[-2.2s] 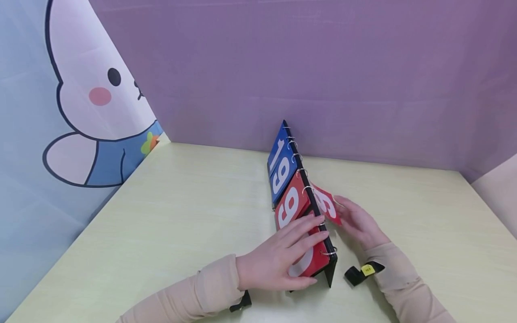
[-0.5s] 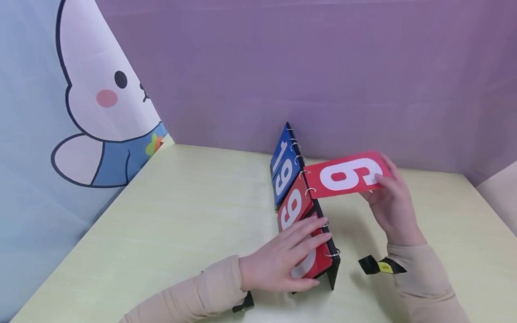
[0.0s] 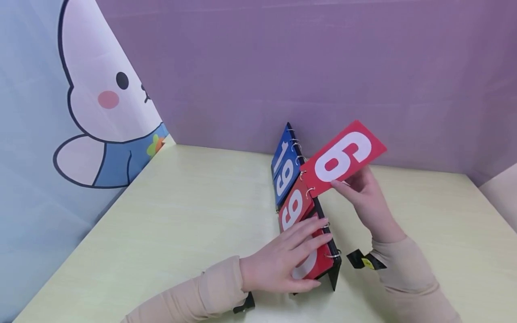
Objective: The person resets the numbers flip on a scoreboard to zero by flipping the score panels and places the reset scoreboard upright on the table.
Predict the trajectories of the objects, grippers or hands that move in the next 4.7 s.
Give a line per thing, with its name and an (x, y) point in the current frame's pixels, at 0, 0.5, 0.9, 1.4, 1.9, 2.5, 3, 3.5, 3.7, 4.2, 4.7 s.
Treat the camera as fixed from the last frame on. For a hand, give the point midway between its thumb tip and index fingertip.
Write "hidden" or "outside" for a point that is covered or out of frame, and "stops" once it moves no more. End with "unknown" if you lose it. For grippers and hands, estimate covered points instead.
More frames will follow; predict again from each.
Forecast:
red 9/0 score card: (343, 158) (299, 159) (272, 197) (294, 207) stops
blue 9/0 score card: hidden hidden hidden hidden hidden hidden (309, 165) (316, 170) (317, 172) (316, 172) (322, 167)
right hand: (334, 168) (305, 186) (301, 199) (308, 186) (321, 177) (317, 179) (323, 179) (325, 181) (326, 181) (325, 181) (335, 172)

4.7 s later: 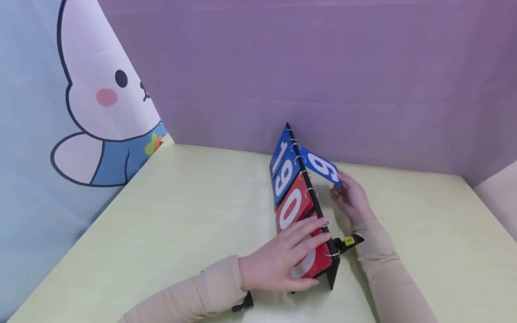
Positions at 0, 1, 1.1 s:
blue 9/0 score card: (321, 167) (325, 133) hidden
right hand: (333, 172) (339, 114) unknown

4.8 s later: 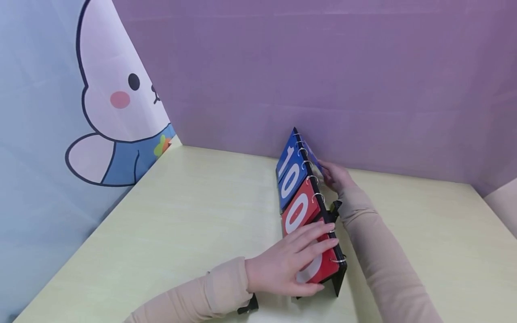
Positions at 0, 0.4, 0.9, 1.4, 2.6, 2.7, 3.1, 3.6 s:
blue 1/2 score card: (312, 157) (316, 155) (321, 152) (320, 151) (321, 118) (320, 116) (289, 110) hidden

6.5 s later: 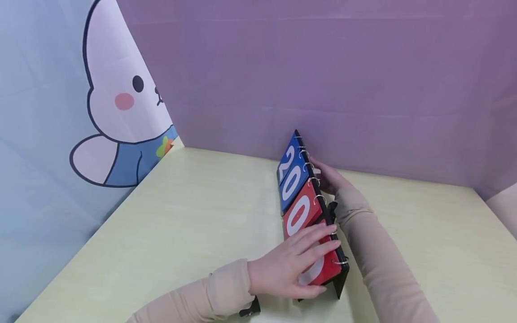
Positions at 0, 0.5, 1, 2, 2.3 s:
blue 2/3 score card: hidden (314, 167) (323, 156) (327, 137) (324, 122)
right hand: (306, 161) (315, 164) (335, 156) (348, 131) (333, 110)

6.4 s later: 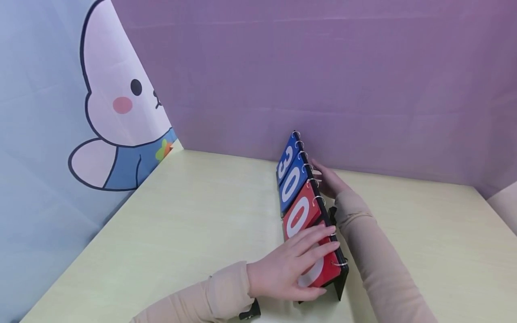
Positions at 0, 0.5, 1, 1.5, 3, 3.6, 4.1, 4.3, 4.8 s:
blue 3/4 score card: hidden hidden (315, 158) (323, 149) (323, 148) (323, 151) (323, 148) (322, 145) (323, 139)
right hand: (308, 163) (310, 167) (323, 166) (336, 155) (339, 151) (339, 151) (342, 149) (340, 148) (348, 135)

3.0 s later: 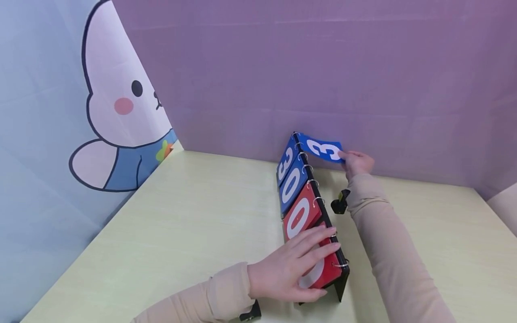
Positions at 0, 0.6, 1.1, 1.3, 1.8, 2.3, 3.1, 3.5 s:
blue 3/4 score card: (323, 149) (323, 152) (323, 149) (322, 146) (323, 140) (326, 131) (309, 114) hidden
right hand: (339, 151) (339, 152) (342, 150) (340, 149) (348, 136) (346, 123) (297, 140) unknown

